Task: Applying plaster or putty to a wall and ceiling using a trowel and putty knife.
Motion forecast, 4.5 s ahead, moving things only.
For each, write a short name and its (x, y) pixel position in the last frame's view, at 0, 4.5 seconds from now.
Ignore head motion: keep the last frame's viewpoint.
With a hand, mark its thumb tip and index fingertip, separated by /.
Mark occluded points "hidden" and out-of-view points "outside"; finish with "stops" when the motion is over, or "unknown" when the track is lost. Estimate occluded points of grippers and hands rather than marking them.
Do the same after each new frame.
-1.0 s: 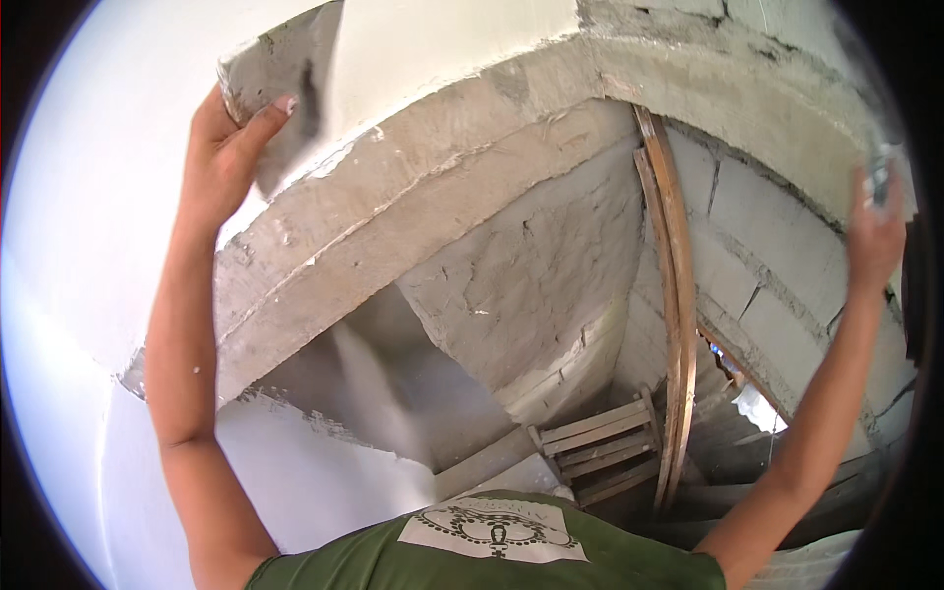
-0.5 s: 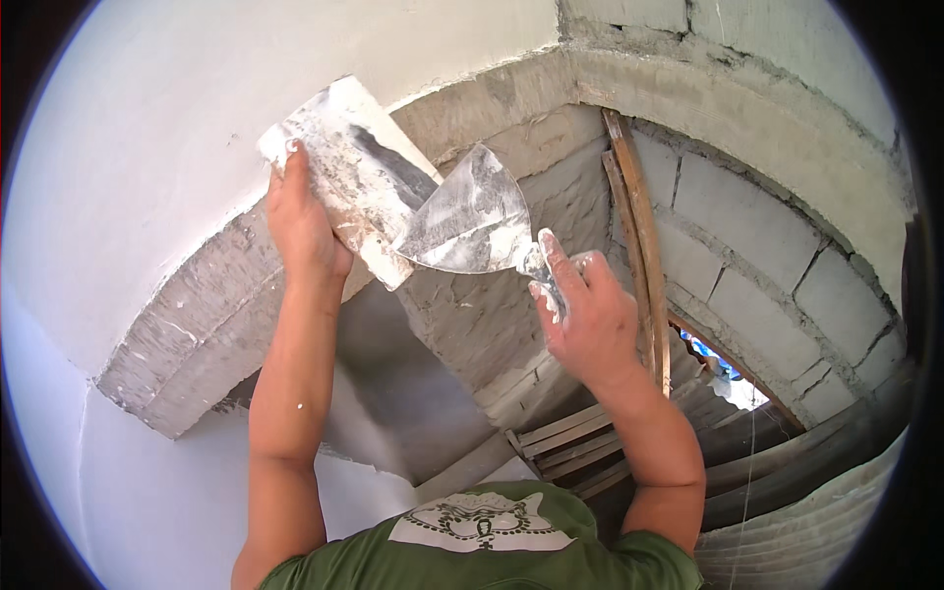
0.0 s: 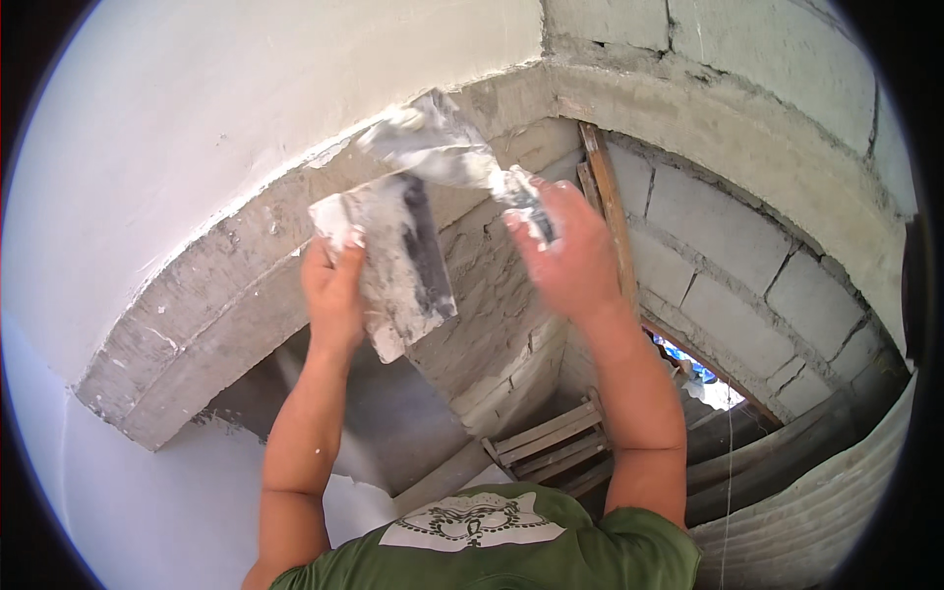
rectangular plastering trowel: (388, 261) (323, 27)
wide putty knife: (443, 150) (746, 90)
left hand: (345, 233)/(349, 214) (335, 67)/(345, 23)
right hand: (518, 223)/(530, 187) (743, 141)/(762, 124)

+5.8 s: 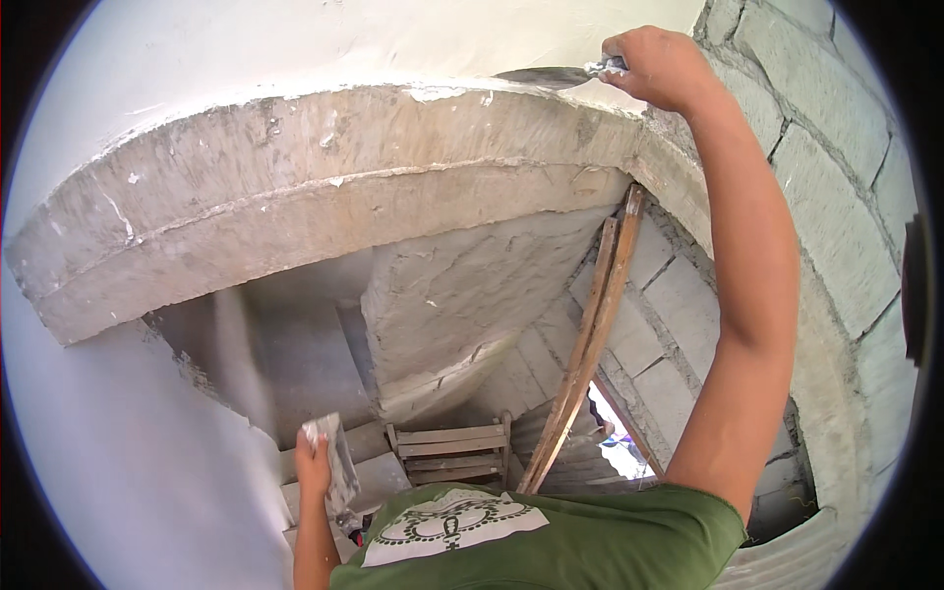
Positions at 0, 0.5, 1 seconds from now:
wide putty knife: (558, 75) (550, 69) outside
right hand: (612, 73)/(623, 59) (604, 56)/(617, 49) outside

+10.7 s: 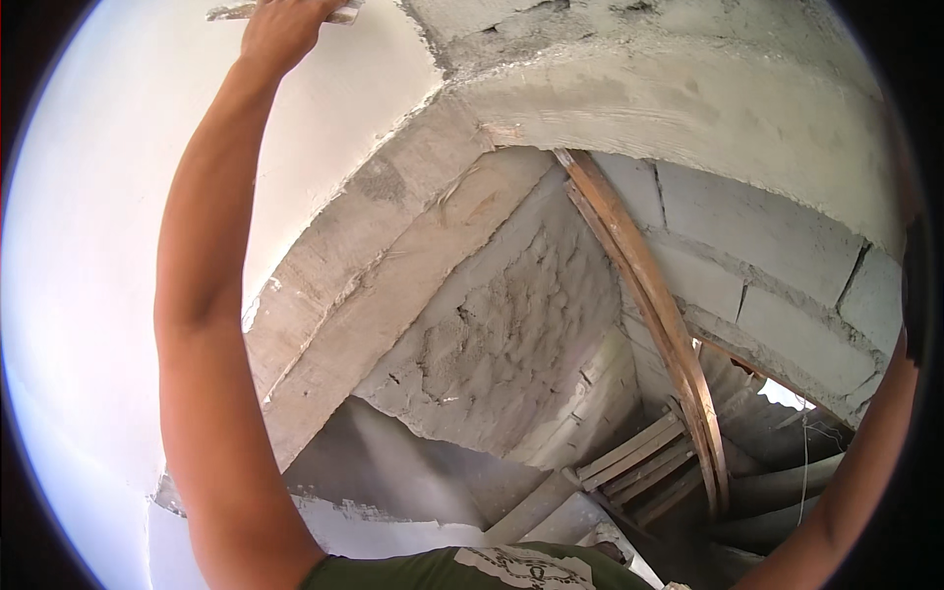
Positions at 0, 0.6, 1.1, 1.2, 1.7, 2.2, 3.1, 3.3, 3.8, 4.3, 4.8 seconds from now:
rectangular plastering trowel: (283, 12) (258, 185) (191, 371) (244, 397) (470, 490) (469, 494) outside outside outside outside outside
wide putty knife: hidden hidden hidden (799, 156) (509, 529) (469, 542) (520, 495) (548, 554) outside outside outside
left hand: (309, 13)/outside (255, 200)/(280, 191) (192, 392)/(190, 373) (226, 408)/(227, 387) (457, 510)/(464, 501) (452, 532)/(464, 525) (500, 509)/(507, 512) (518, 554)/(519, 550) outside outside/(549, 588) outside

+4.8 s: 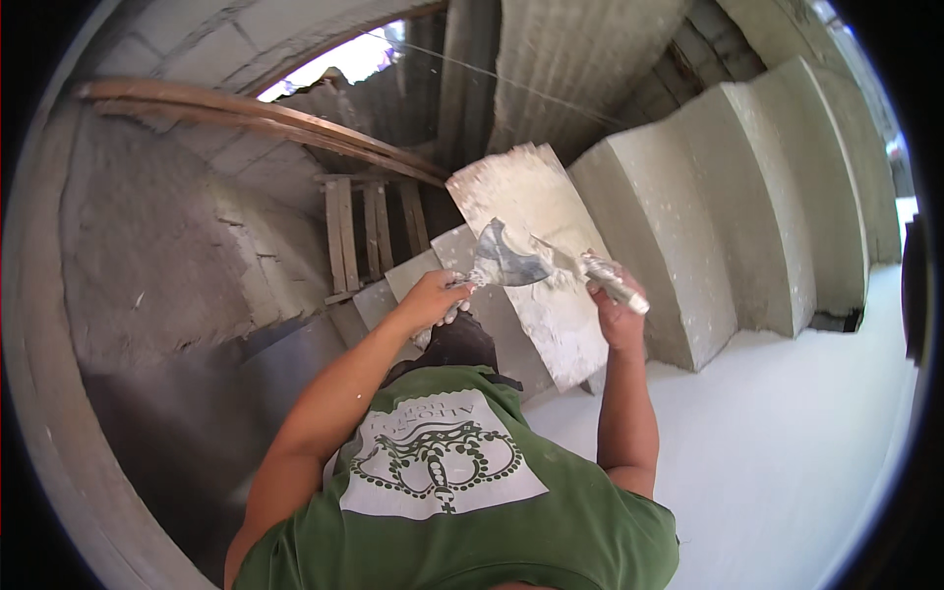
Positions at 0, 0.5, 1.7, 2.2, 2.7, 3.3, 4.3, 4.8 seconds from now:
rectangular plastering trowel: (587, 271) (429, 163) (112, 290) (158, 234) (203, 270) (157, 269) (65, 237) hidden
wide putty knife: (504, 261) (329, 204) (145, 340) (153, 340) (172, 334) (171, 325) (203, 385) (361, 470)
left hand: (471, 288)/(468, 296) (317, 285)/(318, 269) (189, 369)/(189, 362) (202, 400)/(202, 385) (205, 386)/(212, 378) (203, 373)/(213, 365) (240, 419)/(217, 416) (391, 460)/(395, 464)
right hand: (589, 285)/(589, 268) (436, 189)/(428, 173) (136, 285)/(102, 288) (188, 203)/(156, 216) (194, 231)/(181, 261) (169, 264)/(146, 262) (56, 191)/(49, 216) unknown

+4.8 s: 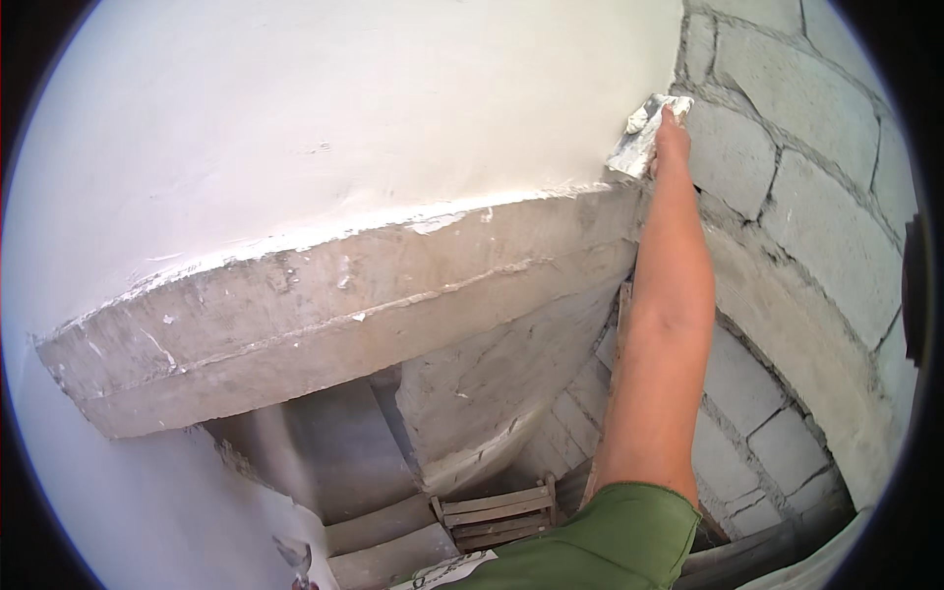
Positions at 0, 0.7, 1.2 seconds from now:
rectangular plastering trowel: (647, 136) (552, 63) (493, 53)
wide putty knife: (295, 556) (301, 524) (312, 512)
left hand: (310, 586)/(303, 584) (310, 553)/(306, 548) (313, 543)/(308, 539)
right hand: (652, 107)/(653, 122) (542, 33)/(556, 39) (495, 15)/(524, 9)

